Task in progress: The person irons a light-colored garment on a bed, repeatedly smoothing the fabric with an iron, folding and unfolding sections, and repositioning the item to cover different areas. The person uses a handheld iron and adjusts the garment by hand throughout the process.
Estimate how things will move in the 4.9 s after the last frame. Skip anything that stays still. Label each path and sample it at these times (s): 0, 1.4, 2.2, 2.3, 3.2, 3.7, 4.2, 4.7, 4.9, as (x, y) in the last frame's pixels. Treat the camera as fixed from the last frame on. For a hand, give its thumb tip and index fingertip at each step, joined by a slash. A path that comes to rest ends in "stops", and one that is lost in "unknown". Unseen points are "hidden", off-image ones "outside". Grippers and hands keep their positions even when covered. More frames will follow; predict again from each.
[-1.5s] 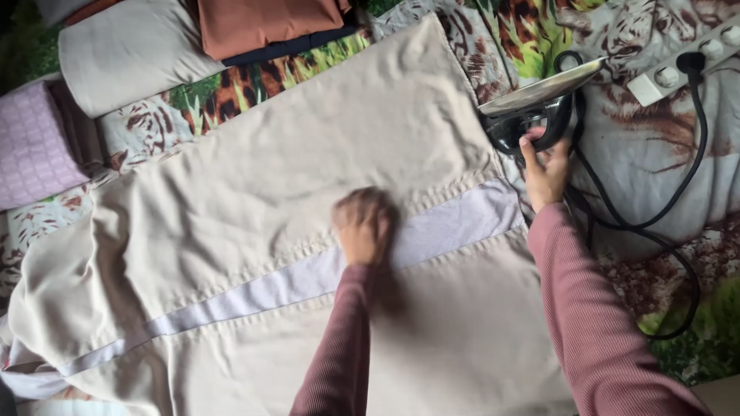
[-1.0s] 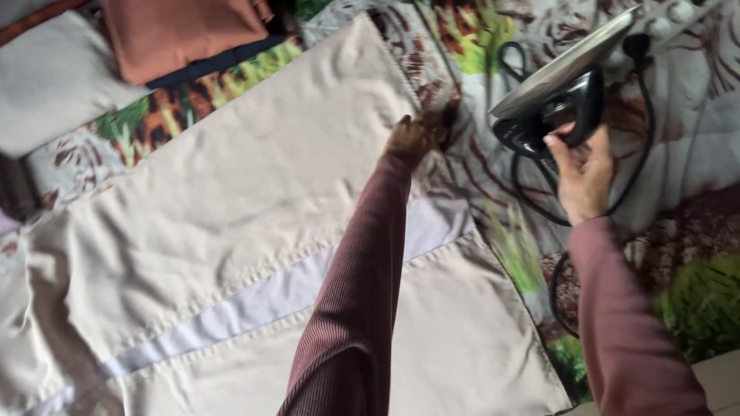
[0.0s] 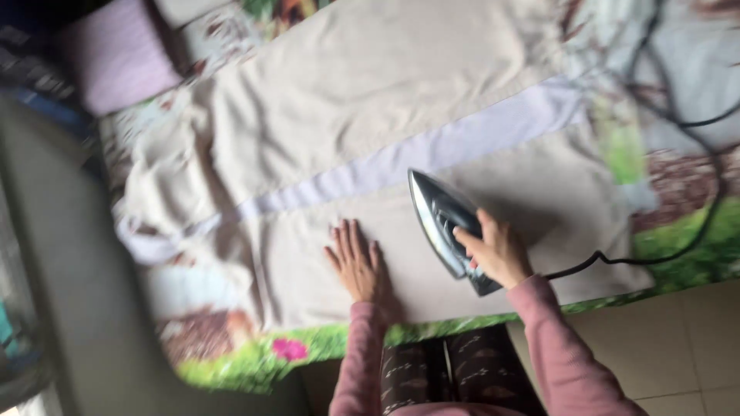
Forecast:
black and silver corded iron: (453, 231) (536, 252) (594, 242) (539, 258) (353, 195) (414, 175) (468, 164) (555, 141) (586, 136)
left hand: (374, 243)/(353, 220) (454, 250)/(444, 218) (420, 256)/(403, 229) (383, 263)/(363, 239) (327, 260)/(292, 243) (344, 193)/(320, 171) (420, 168)/(407, 140) stops
right hand: (448, 227)/(470, 239) (535, 246)/(558, 252) (596, 226)/(612, 240) (531, 242)/(547, 253) (337, 195)/(370, 186) (399, 170)/(434, 173) (457, 158)/(487, 164) (550, 125)/(579, 132) (586, 116)/(616, 123)

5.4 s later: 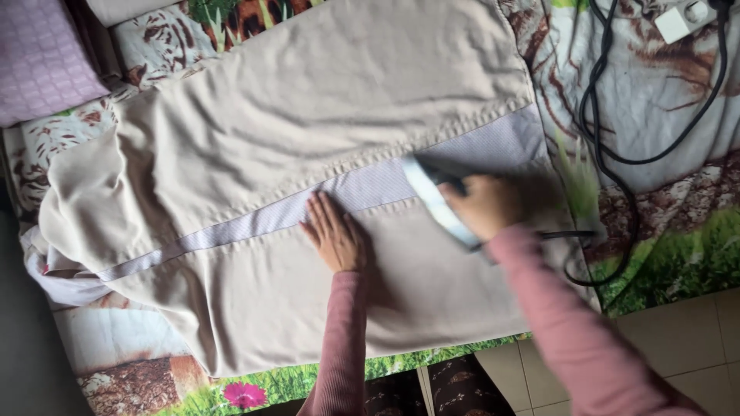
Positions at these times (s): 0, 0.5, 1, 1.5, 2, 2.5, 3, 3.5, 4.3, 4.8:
black and silver corded iron: (449, 199) (408, 203) (520, 183) (546, 185) (333, 336) (409, 310) (531, 268) (523, 239) (273, 138) (255, 78)
left hand: (348, 215)/(322, 193) (366, 217)/(353, 189) (365, 220)/(353, 193) (335, 255)/(319, 228) (260, 331)/(233, 314) (368, 298)/(343, 276) (399, 301)/(382, 273) (318, 284)/(318, 266) (239, 178)/(207, 151) (238, 162)/(205, 147)
right hand: (440, 188)/(462, 188) (398, 202)/(422, 205) (519, 165)/(544, 174) (541, 162)/(562, 176) (320, 337)/(343, 331) (402, 312)/(429, 309) (535, 264)/(554, 269) (507, 226)/(530, 223) (254, 149)/(284, 133) (228, 72)/(269, 63)

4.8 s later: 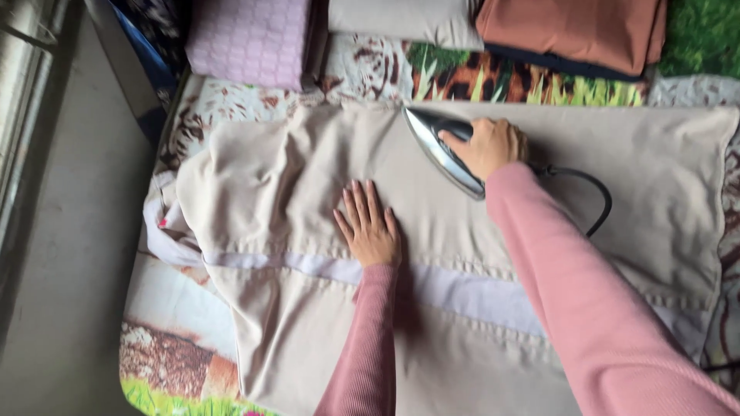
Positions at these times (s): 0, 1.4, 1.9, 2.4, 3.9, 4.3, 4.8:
black and silver corded iron: (457, 149) (563, 243) (590, 175) (605, 211) (687, 234) (698, 173) (710, 213)
left hand: (389, 211)/(369, 183) (442, 188)/(429, 157) (512, 189)/(506, 156) (517, 188)/(511, 153) (569, 164)/(574, 127) (568, 165)/(571, 128) (549, 176)/(550, 139)
right hand: (439, 135)/(475, 141) (549, 246)/(590, 243) (576, 166)/(608, 175) (589, 206)/(623, 218) (690, 220)/(702, 244) (711, 156)/(727, 176) (722, 193)/(729, 217)

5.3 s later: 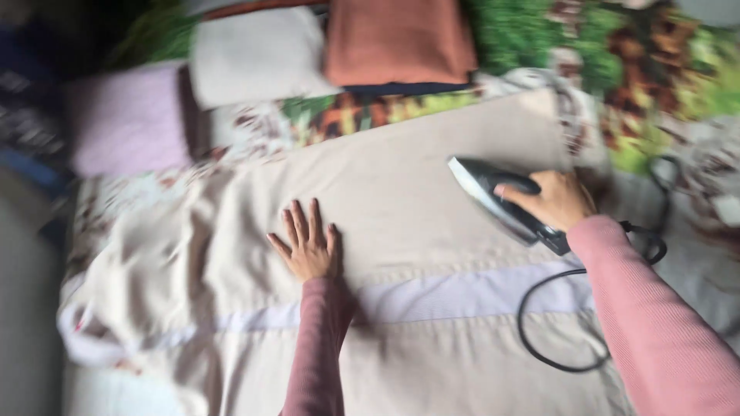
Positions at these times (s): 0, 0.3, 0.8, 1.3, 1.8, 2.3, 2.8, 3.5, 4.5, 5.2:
black and silver corded iron: (503, 200) (389, 247) (347, 193) (415, 168) (509, 160) (573, 144) (420, 242) (450, 256) (622, 252) (728, 271)
left hand: (332, 228)/(313, 201) (279, 242)/(256, 222) (273, 257)/(241, 228) (321, 162)/(304, 136) (322, 159)/(307, 132) (322, 159)/(306, 133) (319, 243)/(300, 217) (387, 261)/(376, 234) (469, 287)/(468, 274) outside/(647, 412)
right hand: (502, 187)/(527, 201) (357, 260)/(380, 247) (295, 197)/(332, 188) (384, 157)/(416, 161) (492, 129)/(522, 143) (563, 109)/(595, 126) (408, 235)/(428, 238) (450, 250)/(473, 253) (673, 243)/(676, 256) (721, 293)/outside

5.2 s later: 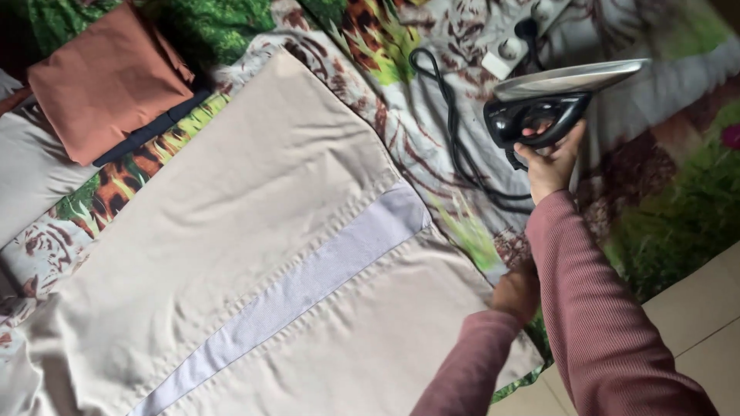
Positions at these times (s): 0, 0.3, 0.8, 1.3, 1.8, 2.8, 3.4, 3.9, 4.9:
black and silver corded iron: (549, 106) (520, 117) (513, 122) stops
beige garment with lavender stripe: (272, 306) (272, 306) (272, 306) (272, 306) (293, 278) (288, 293) (317, 266) (368, 220) (377, 225)
left hand: (539, 277)/(532, 272) (516, 268)/(525, 259) (468, 244)/(474, 230) (183, 350)/(187, 342) (134, 316)/(93, 293) (91, 282)/(79, 263) (188, 136)/(181, 136) (302, 75)/(299, 70) (220, 203)/(221, 186)
right hand: (517, 144)/(567, 113) (499, 150)/(512, 137) (510, 168)/(545, 140) (322, 353)/(313, 346) outside outside (445, 354)/(433, 353) (512, 294)/(509, 286) (313, 327)/(313, 314)

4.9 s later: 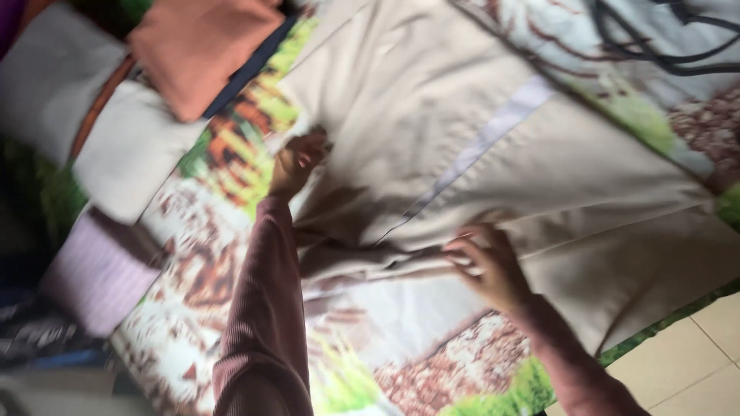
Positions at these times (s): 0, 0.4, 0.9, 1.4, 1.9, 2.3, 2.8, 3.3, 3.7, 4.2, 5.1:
beige garment with lavender stripe: (486, 156) (450, 181) (394, 202) (400, 199) (401, 184) (413, 212) (417, 211) (415, 217) (417, 225) (421, 230) (425, 222)
left hand: (320, 154)/(317, 136) (282, 279)/(283, 265) (199, 207)/(206, 200) (366, 363)/(347, 344) (355, 304)/(356, 292) (395, 391)/(396, 381) (418, 395)/(393, 385) (384, 393)/(338, 383) (241, 345)/(229, 314) (273, 271)/(261, 225) (312, 236)/(302, 212)
right hand: (449, 263)/(448, 248) (349, 310)/(332, 287) (383, 357)/(381, 356) (497, 293)/(484, 275) (595, 226)/(573, 219) (633, 230)/(622, 237) (621, 236)/(625, 224) (577, 227)/(594, 179) (476, 144)/(466, 128) (390, 115)/(352, 101) (383, 51)/(372, 32)

